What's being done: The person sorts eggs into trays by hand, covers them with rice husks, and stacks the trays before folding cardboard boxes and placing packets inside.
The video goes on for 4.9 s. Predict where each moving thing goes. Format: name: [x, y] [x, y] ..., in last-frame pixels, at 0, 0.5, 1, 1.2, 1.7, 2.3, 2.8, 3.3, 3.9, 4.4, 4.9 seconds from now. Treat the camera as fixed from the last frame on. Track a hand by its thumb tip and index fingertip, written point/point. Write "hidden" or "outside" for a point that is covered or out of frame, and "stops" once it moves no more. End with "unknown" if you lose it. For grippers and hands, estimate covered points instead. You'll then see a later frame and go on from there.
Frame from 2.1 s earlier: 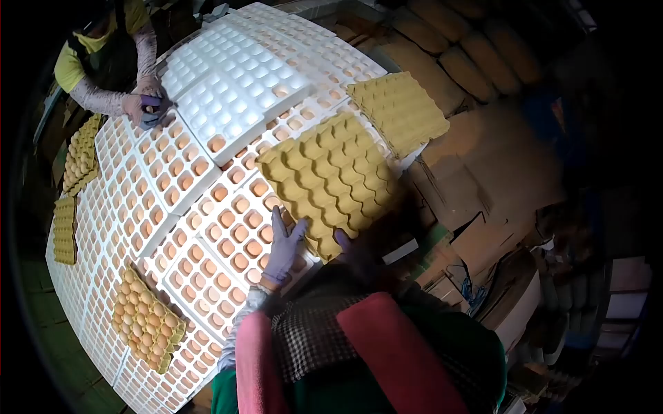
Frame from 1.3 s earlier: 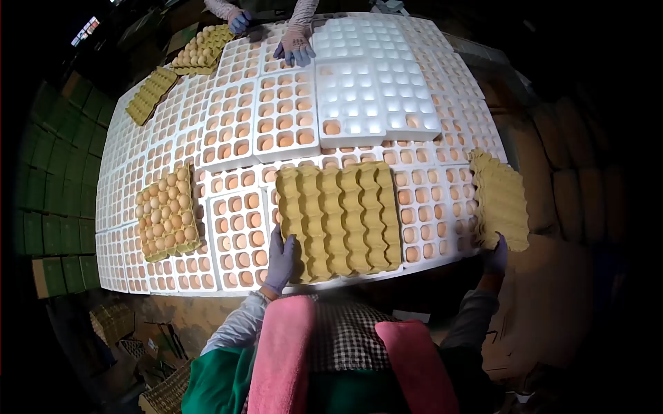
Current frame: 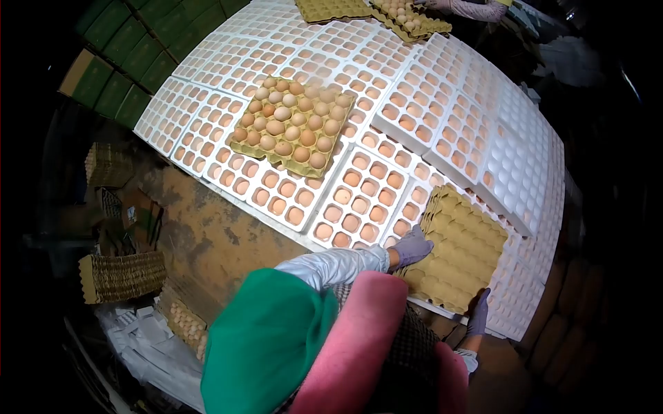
stack of yellow pulp egg trays: [448, 250] [189, 83] [187, 112] stops
empty yellow pulp egg tray: [456, 249] [189, 79] [185, 106] stops
handful of brown eggs: hidden hidden [279, 136] [281, 142] [367, 146] [465, 161] [504, 177] [492, 184] stops
handful of brown eggs: hidden hidden [341, 144] [333, 141] [334, 123] [508, 210] [512, 190] stops
handful of brown eggs: hidden hidden hidden hidden hidden hidden hidden hidden hidden [344, 99] [451, 153]
left hand: [431, 241]/[415, 229] [192, 143]/[180, 133] [268, 145]/[276, 130] [276, 153]/[284, 142] [299, 160]/[312, 150] [475, 168]/[473, 153] [511, 189]/[513, 184] [400, 151]/[404, 142] [303, 145]/[311, 131] [311, 129]/[317, 118] [317, 110]/[329, 103]
right hand: [484, 293]/[478, 291] [338, 183]/[340, 164] [328, 145]/[332, 131] [326, 147]/[329, 131] [336, 134]/[341, 126] [506, 209]/[516, 208] [515, 190]/[517, 183] [514, 192]/[515, 184] [333, 118]/[337, 105] [343, 107]/[345, 93] [328, 88]/[336, 87]

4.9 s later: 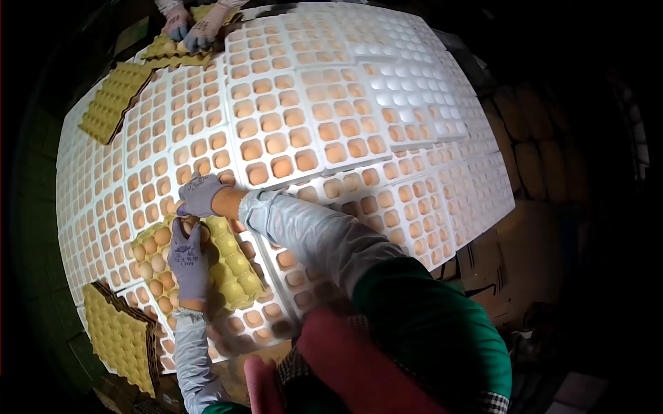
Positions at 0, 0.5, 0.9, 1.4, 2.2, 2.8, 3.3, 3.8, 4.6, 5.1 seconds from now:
handful of brown eggs: [191, 227] [344, 131] [410, 91] hidden hidden hidden hidden hidden hidden hidden
handful of brown eggs: [346, 154] [452, 130] [443, 113] hidden hidden hidden hidden hidden hidden hidden
handful of brown eggs: hidden hidden hidden hidden [196, 290] [164, 280] [162, 249] [327, 153] hidden hidden
handful of brown eggs: hidden hidden hidden hidden [183, 247] [185, 256] [332, 197] [452, 155] hidden hidden
left hand: [198, 245]/[198, 228] [348, 138]/[342, 121] [415, 103]/[416, 92] [395, 101]/[386, 86] [197, 294]/[188, 288] [162, 286]/[158, 273] [164, 263]/[161, 249] [328, 163]/[317, 143] [419, 100]/[419, 96] [439, 102]/[435, 95]
right hand: [182, 213]/[187, 197] [451, 131]/[456, 125] [442, 116]/[439, 107] [447, 107]/[445, 100] [189, 254]/[179, 245] [188, 262]/[181, 248] [176, 227]/[173, 212] [453, 157]/[454, 150] [444, 84]/[442, 76] [431, 90]/[430, 83]

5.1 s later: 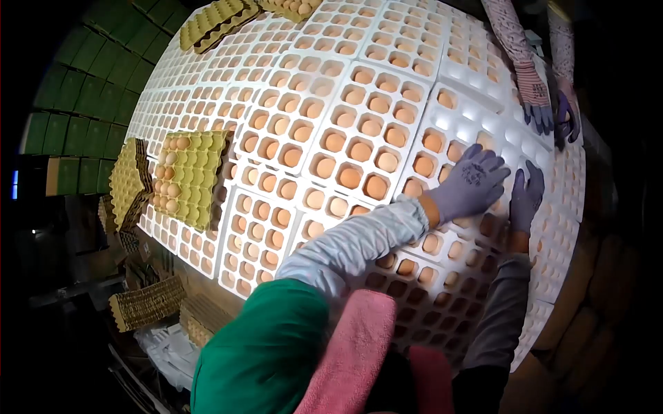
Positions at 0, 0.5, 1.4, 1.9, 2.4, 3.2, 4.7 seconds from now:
handful of brown eggs: hidden hidden [158, 203] [162, 177] [392, 114] hidden hidden
handful of brown eggs: hidden hidden [175, 136] [165, 180] [493, 214] hidden hidden
left hand: [500, 190]/[502, 177] [177, 208]/[166, 199] [157, 211]/[156, 200] [164, 194]/[167, 181] [394, 129]/[391, 103] [476, 122]/[483, 105] [148, 171]/[152, 172]
right hand: [520, 173]/[525, 164] [285, 193]/[283, 181] [171, 144]/[178, 133] [168, 191]/[172, 175] [494, 206]/[498, 198] [536, 161]/[537, 151] [169, 161]/[172, 147]

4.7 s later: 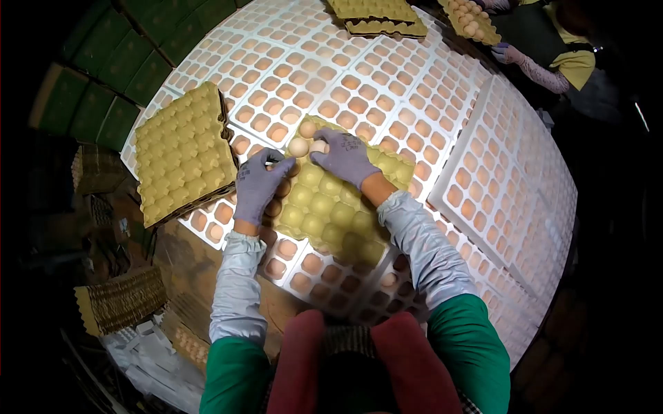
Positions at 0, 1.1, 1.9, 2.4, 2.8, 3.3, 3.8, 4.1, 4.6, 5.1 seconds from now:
brown egg with a blemish: hidden hidden hidden [483, 237] [483, 237] [483, 237] [484, 233] [484, 227] [507, 255] [500, 244]
handful of brown eggs: [282, 171] [484, 186] hidden hidden hidden hidden hidden hidden hidden hidden
handful of brown eggs: [318, 147] [552, 274] hidden hidden hidden hidden hidden hidden hidden hidden
left hand: [292, 163]/[281, 162] [484, 190]/[484, 172] [552, 237]/[558, 232] [561, 275]/[562, 270] [475, 287]/[469, 287] [446, 273]/[443, 282] [446, 275]/[443, 281] [444, 275]/[439, 281] [445, 272]/[443, 279] [436, 273]/[439, 277]
right hand: [316, 158]/[320, 138] [554, 277]/[549, 274] [567, 234]/[569, 229] [558, 230]/[560, 224] [558, 234]/[559, 226] [509, 238]/[506, 237] [487, 235]/[489, 236] [486, 233]/[490, 230] [512, 264]/[514, 251] [513, 264]/[511, 247]

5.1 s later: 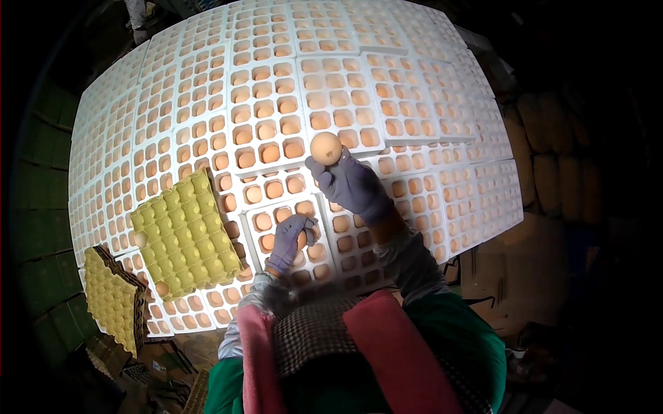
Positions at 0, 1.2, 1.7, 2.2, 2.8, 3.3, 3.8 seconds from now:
stack of yellow pulp egg trays: [115, 300] [115, 300] [111, 303] [108, 306] outside outside [225, 400]
empty yellow pulp egg tray: [111, 301] [111, 301] [109, 305] [107, 310] outside outside [231, 391]
yellow-green pulp tray with eggs: [185, 235] [178, 244] [117, 382] outside outside outside outside
brown egg with a blemish: [326, 148] [183, 227] [130, 381] outside outside outside outside
left hand: [303, 225]/[312, 225] [142, 271]/[145, 258] [138, 410]/[131, 401] outside outside outside outside
right hand: [322, 168]/[309, 153] [233, 231]/[238, 223] [154, 313]/[154, 300] [136, 315]/[133, 306] outside outside outside

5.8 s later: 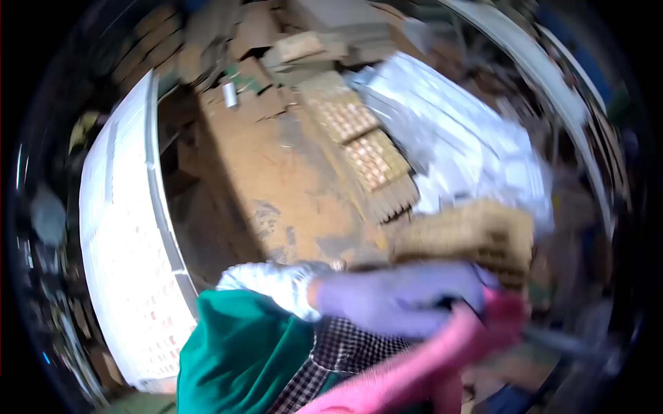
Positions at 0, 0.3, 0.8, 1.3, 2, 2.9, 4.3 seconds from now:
small white foam egg tray: [230, 94] [230, 94] [230, 94] [230, 94] [230, 94] [218, 103] [118, 154]
left hand: [452, 338]/[477, 323] [319, 279]/[356, 260] [158, 60]/[153, 68] [165, 108]/[163, 110] [146, 117]/[139, 118] [145, 114]/[137, 120] [119, 155]/[119, 173]
right hand: [407, 338]/[407, 334] [426, 273]/[426, 272] [364, 168]/[367, 167] [305, 118]/[307, 118] [235, 102]/[238, 101] [226, 88]/[228, 88] [130, 135]/[133, 139]

